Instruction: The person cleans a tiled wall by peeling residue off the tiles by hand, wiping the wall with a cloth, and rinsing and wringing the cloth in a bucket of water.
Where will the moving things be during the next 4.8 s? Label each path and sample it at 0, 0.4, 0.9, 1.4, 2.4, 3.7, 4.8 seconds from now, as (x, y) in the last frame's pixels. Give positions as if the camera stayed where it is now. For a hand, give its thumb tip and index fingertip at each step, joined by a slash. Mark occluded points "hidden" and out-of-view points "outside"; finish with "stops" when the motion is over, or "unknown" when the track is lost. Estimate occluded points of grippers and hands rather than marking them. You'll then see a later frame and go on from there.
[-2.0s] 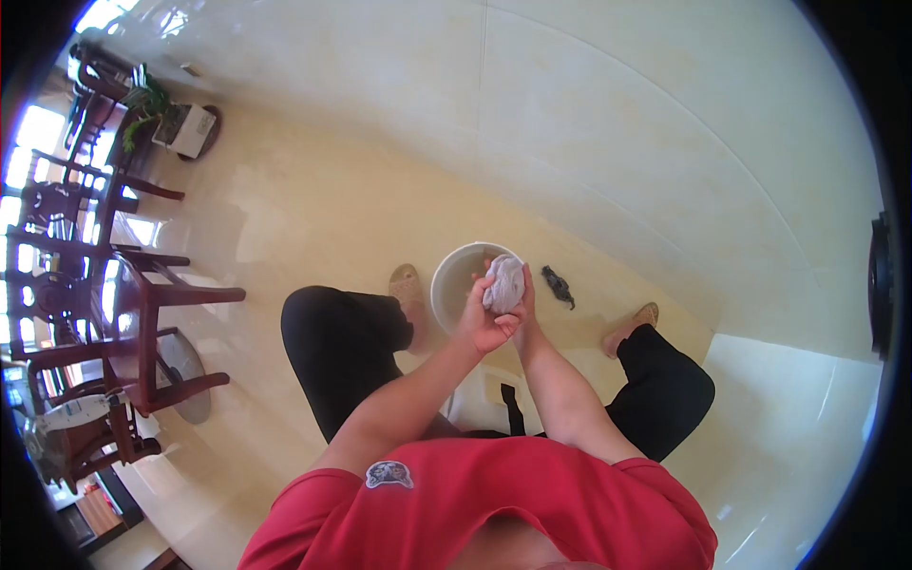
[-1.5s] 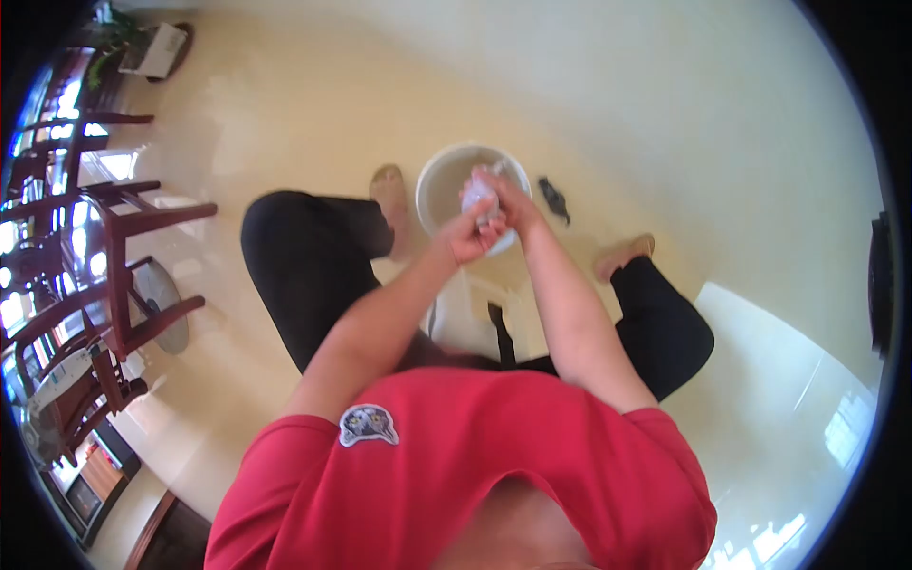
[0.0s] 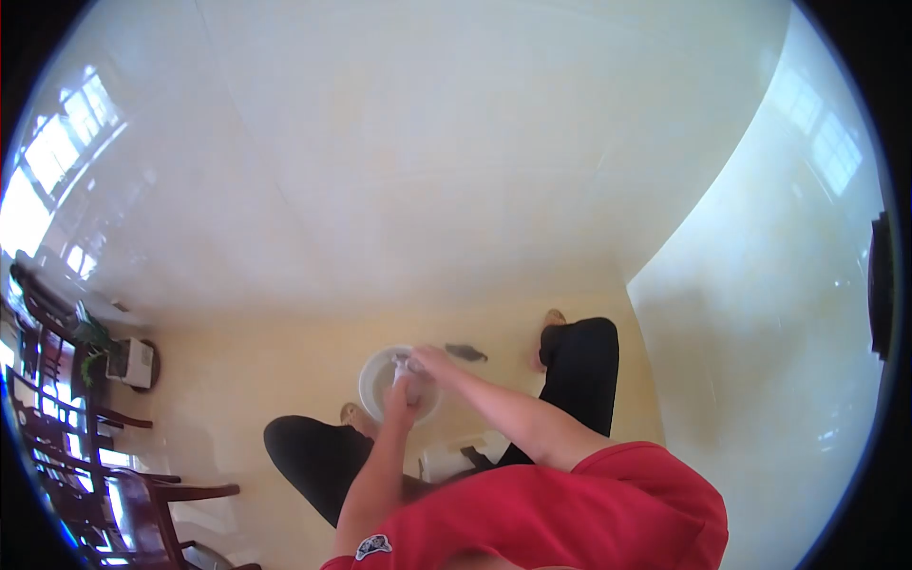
light purple cleaning cloth: (406, 370) (402, 377) (383, 389) (382, 405) (404, 400) (397, 405) (426, 411)
left hand: (404, 376)/(407, 377) (408, 388)/(402, 378) (336, 399)/(362, 384) (359, 399)/(372, 387) (425, 399)/(424, 380) (415, 396)/(409, 392) (340, 406)/(338, 401)
right hand: (410, 350)/(409, 354) (417, 355)/(412, 356) (495, 348)/(444, 331) (485, 358)/(428, 336) (466, 363)/(415, 339) (454, 363)/(416, 342) (466, 373)/(440, 361)

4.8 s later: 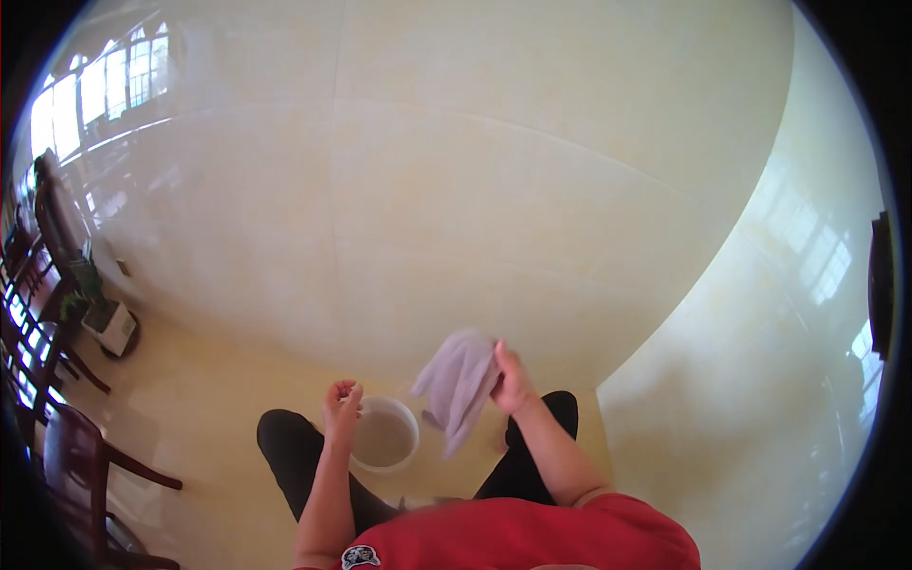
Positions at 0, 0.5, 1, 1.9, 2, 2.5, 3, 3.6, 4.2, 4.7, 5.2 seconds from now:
light purple cleaning cloth: (459, 382) (582, 153) (491, 151) (391, 143) (351, 178) (454, 176) (262, 184) (392, 176) (231, 218) (382, 250) (380, 153)
left hand: (360, 386)/(356, 385) (360, 330)/(360, 332) (384, 336)/(384, 339) (378, 333)/(377, 333) (377, 330)/(377, 330) (354, 333)/(355, 334) (352, 330)/(353, 330) (352, 333)/(353, 334) (341, 332)/(345, 335) (350, 331)/(353, 335) (354, 331)/(356, 333)
right hand: (504, 339)/(477, 337) (562, 148)/(577, 138) (455, 162)/(465, 142) (357, 165)/(372, 130) (329, 211)/(336, 177) (431, 204)/(434, 176) (252, 207)/(251, 192) (375, 204)/(377, 177) (217, 233)/(215, 217) (372, 264)/(367, 248) (361, 189)/(386, 150)

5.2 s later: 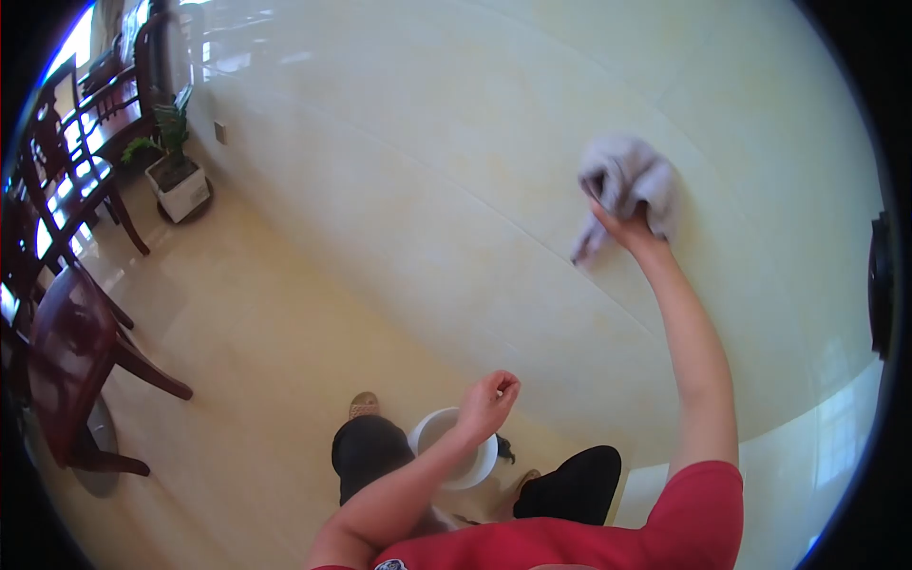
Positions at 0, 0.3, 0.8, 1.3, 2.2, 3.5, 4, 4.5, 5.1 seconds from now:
light purple cleaning cloth: (627, 185) (520, 136) (719, 231) (735, 290) (763, 314) (777, 335) (804, 352) (767, 387) (713, 390)
left hand: (516, 384)/(513, 383) (515, 381)/(515, 377) (516, 389)/(513, 390) (458, 383)/(453, 386) (414, 376)/(409, 375) (457, 427)/(442, 419) (431, 417)/(425, 415) (440, 423)/(434, 422) (417, 421)/(413, 418)
right hand: (591, 215)/(628, 183) (491, 162)/(496, 124) (702, 232)/(693, 213) (715, 293)/(736, 276) (758, 305)/(769, 304) (773, 319)/(777, 318) (835, 347)/(829, 338) (804, 368)/(804, 373) (726, 369)/(717, 379)

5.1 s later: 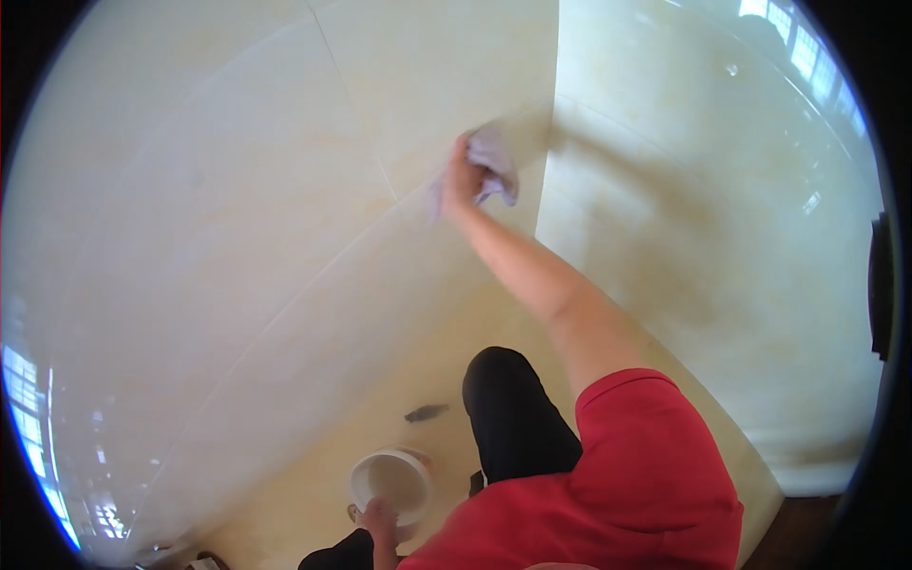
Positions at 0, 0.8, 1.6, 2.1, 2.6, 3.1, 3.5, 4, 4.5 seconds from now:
light purple cleaning cloth: (486, 164) (289, 123) (439, 211) (167, 218) (177, 408) (358, 392) (359, 515) (359, 513) (360, 505)
small white stool with dark strap: hidden hidden (484, 493) (484, 493) (484, 493) (484, 493) (484, 493) (479, 507) (498, 512)
left hand: (386, 501)/(384, 500) (391, 502)/(388, 501) (404, 504)/(401, 503) (395, 495)/(392, 492) (368, 500)/(366, 494) (369, 491)/(358, 481) (331, 509)/(348, 488) (329, 521)/(339, 499) (327, 509)/(339, 490)
right hand: (461, 139)/(477, 146) (253, 181)/(255, 97) (426, 188)/(438, 181) (134, 266)/(137, 212) (194, 422)/(180, 404) (347, 393)/(340, 380) (361, 526)/(364, 513) (469, 520)/(479, 508) (483, 548)/(500, 532)

